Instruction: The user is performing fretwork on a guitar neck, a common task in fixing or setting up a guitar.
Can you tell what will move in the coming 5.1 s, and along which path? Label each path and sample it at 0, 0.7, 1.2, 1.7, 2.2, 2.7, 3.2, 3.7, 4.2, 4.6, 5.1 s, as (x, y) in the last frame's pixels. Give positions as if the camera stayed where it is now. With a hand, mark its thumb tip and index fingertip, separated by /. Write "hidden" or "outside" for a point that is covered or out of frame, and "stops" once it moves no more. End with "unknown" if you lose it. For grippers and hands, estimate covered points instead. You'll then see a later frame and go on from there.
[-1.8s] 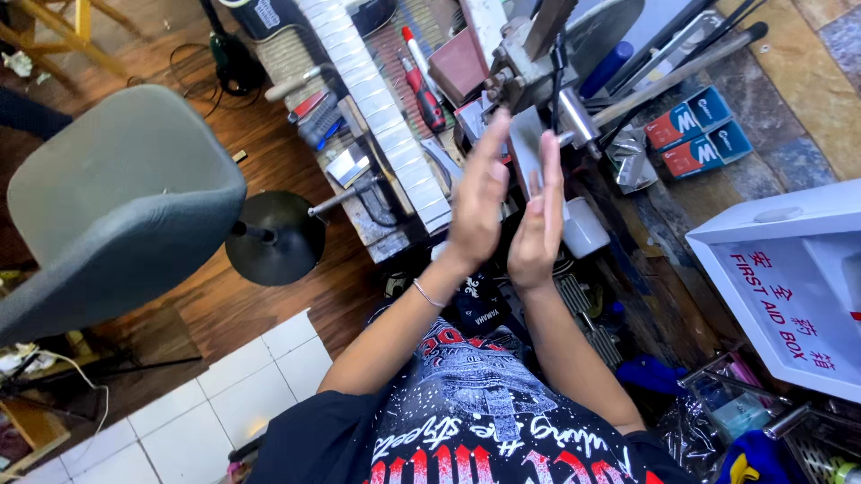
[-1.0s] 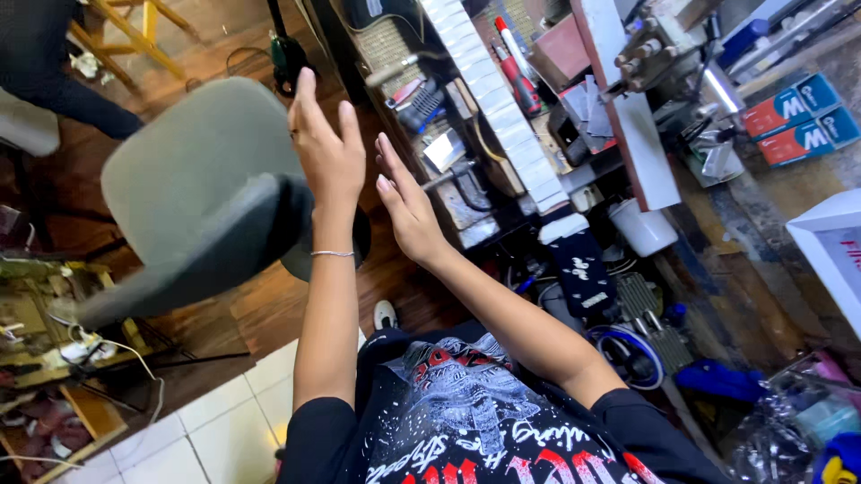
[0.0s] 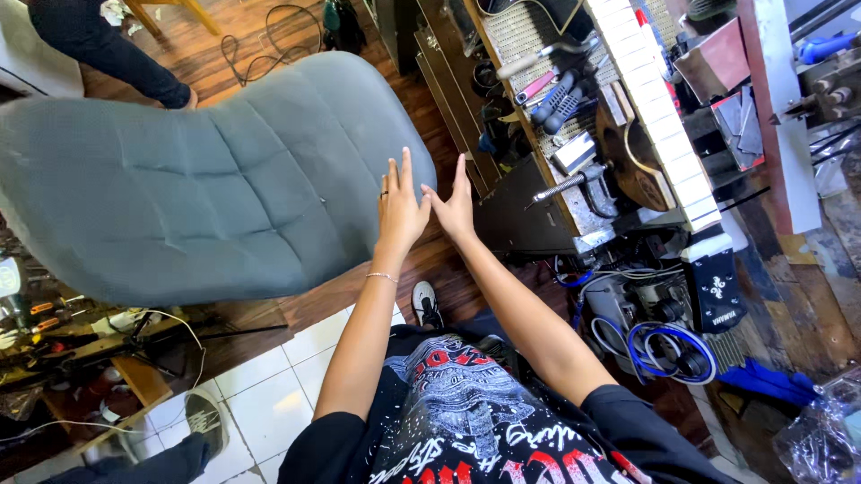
gray padded swivel chair: (242, 188) (252, 159) (299, 181) (311, 199) (300, 177) stops
left hand: (427, 197)/(404, 150) (417, 198)/(388, 166) (472, 197)/(448, 174) (474, 193)/(443, 157) (500, 142)/(480, 120) (540, 130)/(535, 103) (567, 116)/(568, 89) (565, 110)/(574, 87) (586, 105)/(598, 86) (610, 103)/(626, 94) (626, 74)/(641, 71)
right hand: (421, 186)/(464, 151) (405, 182)/(413, 201) (459, 187)/(464, 193) (471, 193)/(474, 173) (554, 151)/(566, 121) (565, 148)/(582, 118) (573, 142)/(586, 115) (572, 139)/(586, 114) (580, 144)/(595, 117) (593, 145)/(610, 120) (585, 133)/(594, 120)

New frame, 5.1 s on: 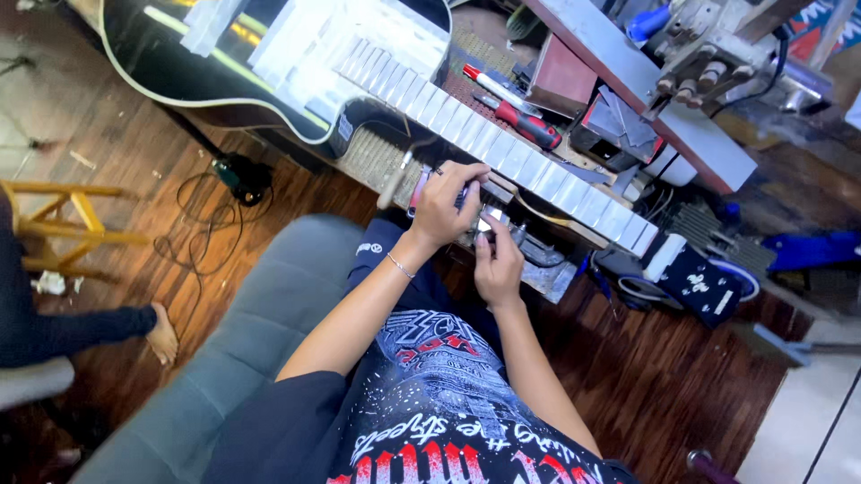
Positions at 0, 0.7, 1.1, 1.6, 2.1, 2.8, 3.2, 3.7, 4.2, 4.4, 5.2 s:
gray padded swivel chair: (249, 350) (249, 350) (249, 350) (249, 350) (249, 350) (249, 350) (249, 350) (247, 416) (241, 389) (232, 358) (282, 234)
left hand: (480, 182)/(492, 171) (392, 157)/(402, 147) (389, 152)/(399, 145) (397, 161)/(406, 153) (375, 169)/(381, 160) (367, 195)/(372, 194) (344, 215)/(341, 204) (302, 247)/(284, 252) (303, 219)/(285, 222) (298, 202)/(282, 208) (293, 176)/(304, 165)
right hand: (483, 235)/(484, 213) (412, 186)/(420, 171) (409, 185)/(417, 175) (402, 182)/(408, 167) (372, 192)/(377, 170) (359, 204)/(365, 181) (349, 241)/(345, 219) (345, 258)/(359, 223) (362, 222)/(379, 216) (361, 210)/(379, 200) (281, 190)/(287, 178)

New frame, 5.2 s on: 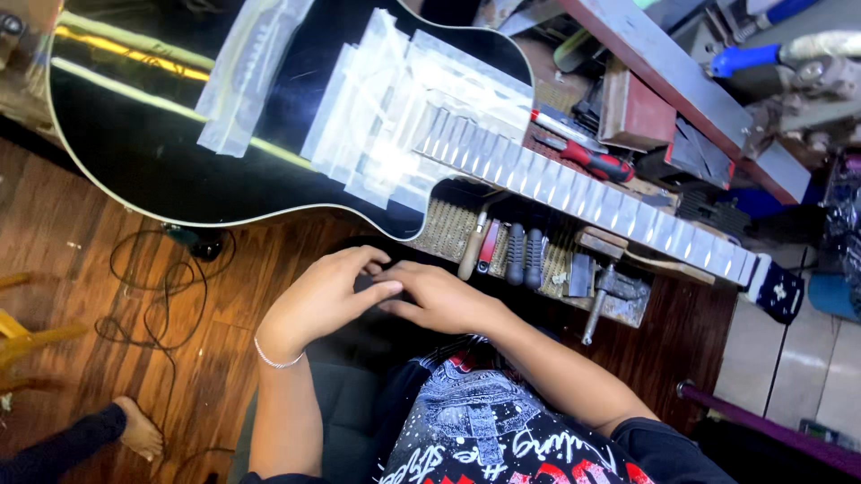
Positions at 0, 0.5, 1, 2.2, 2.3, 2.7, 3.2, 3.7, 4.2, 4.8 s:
left hand: (394, 287)/(389, 262) (480, 139)/(493, 100) (503, 123)/(512, 116) (503, 113)/(511, 118) (501, 114)/(510, 119) (501, 119)/(508, 121) (504, 119)/(513, 116) (516, 115)/(521, 119) (516, 114)/(518, 118) (516, 104)/(500, 114)
right hand: (381, 306)/(371, 283) (524, 211)/(557, 149) (521, 208)/(548, 162) (525, 206)/(552, 159) (525, 206)/(550, 160) (528, 203)/(554, 160) (534, 199)/(556, 156) (527, 238)/(554, 210) (534, 262)/(544, 232) (508, 266)/(505, 235)

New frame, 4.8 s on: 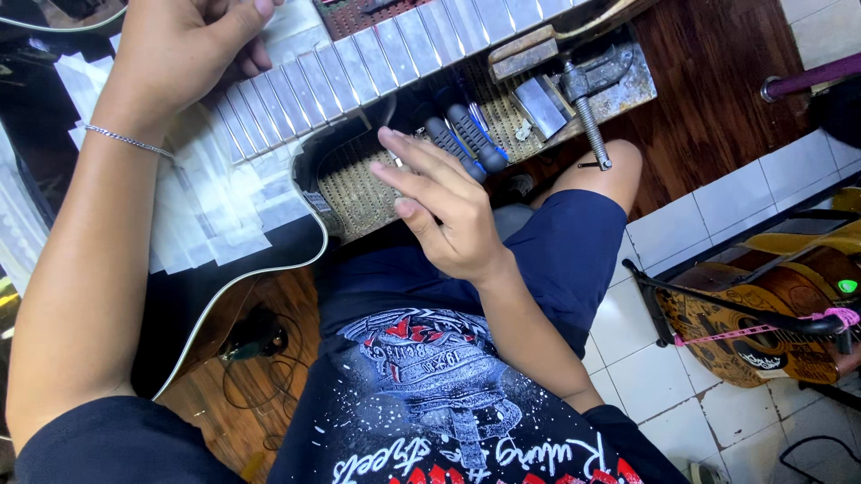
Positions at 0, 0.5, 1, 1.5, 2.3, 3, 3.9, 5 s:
left hand: (265, 5)/(264, 34) (252, 5)/(265, 5) (526, 342)/(508, 341) (576, 366)/(572, 365) (592, 323)/(582, 317) (653, 298)/(632, 295) (724, 113)/(733, 118) (661, 160)/(697, 143)
right hand: (400, 201)/(373, 168) (399, 168)/(385, 122) (343, 252)/(324, 224) (366, 205)/(350, 193) (441, 151)/(426, 149) (530, 123)/(507, 120) (701, 44)/(662, 48) (751, 81)/(693, 58)

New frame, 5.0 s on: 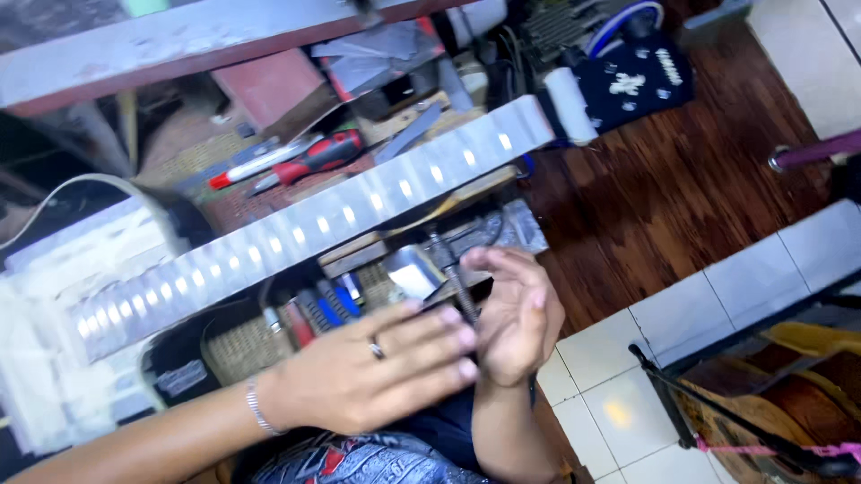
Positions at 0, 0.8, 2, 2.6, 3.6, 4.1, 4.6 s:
red-handled fret file: (296, 319) (296, 319) (296, 319) (296, 319) (296, 319) (296, 319) (272, 313)
left hand: (421, 394)/(471, 369) outside (42, 314)/(35, 297) (37, 338)/(45, 325) (25, 326)/(12, 350) (25, 321)/(37, 323) (28, 313)/(36, 310)
right hand: (537, 295)/(490, 263) outside/(139, 438) (248, 350)/(240, 324) (276, 333)/(266, 303) (293, 332)/(291, 305) (293, 337)/(298, 300) (275, 344)/(280, 297)

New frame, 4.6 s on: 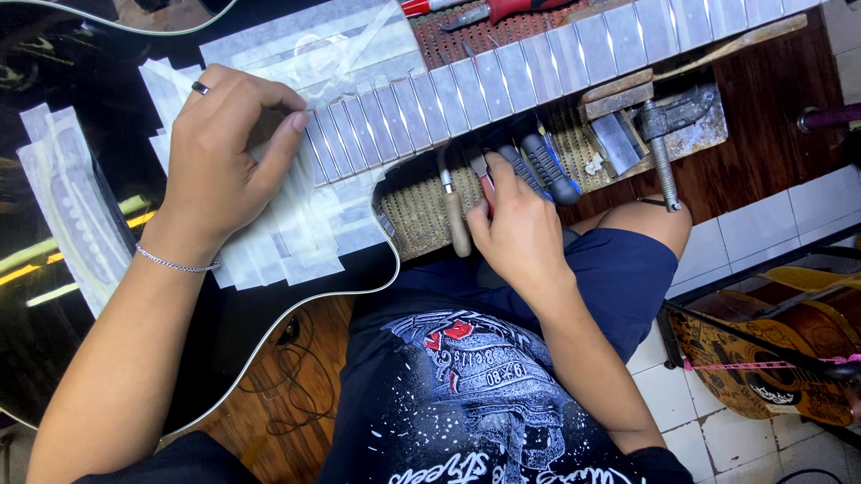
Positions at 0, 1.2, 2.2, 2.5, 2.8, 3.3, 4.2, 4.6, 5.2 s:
red-handled fret file: (482, 172) (462, 246) (342, 214) (336, 202) (332, 188) (325, 164) (324, 162) (330, 192) (312, 144)
left hand: (297, 113)/(298, 113) (289, 132)/(298, 113) (301, 185)/(307, 140) (304, 177)/(306, 128) (312, 181)/(307, 126) (309, 183)/(309, 129) (303, 179)/(313, 145) (300, 182)/(312, 149) (301, 180)/(309, 151)
right hand: (482, 205)/(489, 156) (488, 309)/(470, 230) (378, 289)/(362, 225) (373, 282)/(356, 217) (371, 275)/(352, 209) (370, 258)/(345, 185) (370, 253)/(345, 181) (380, 278)/(349, 211) (361, 244)/(331, 162)

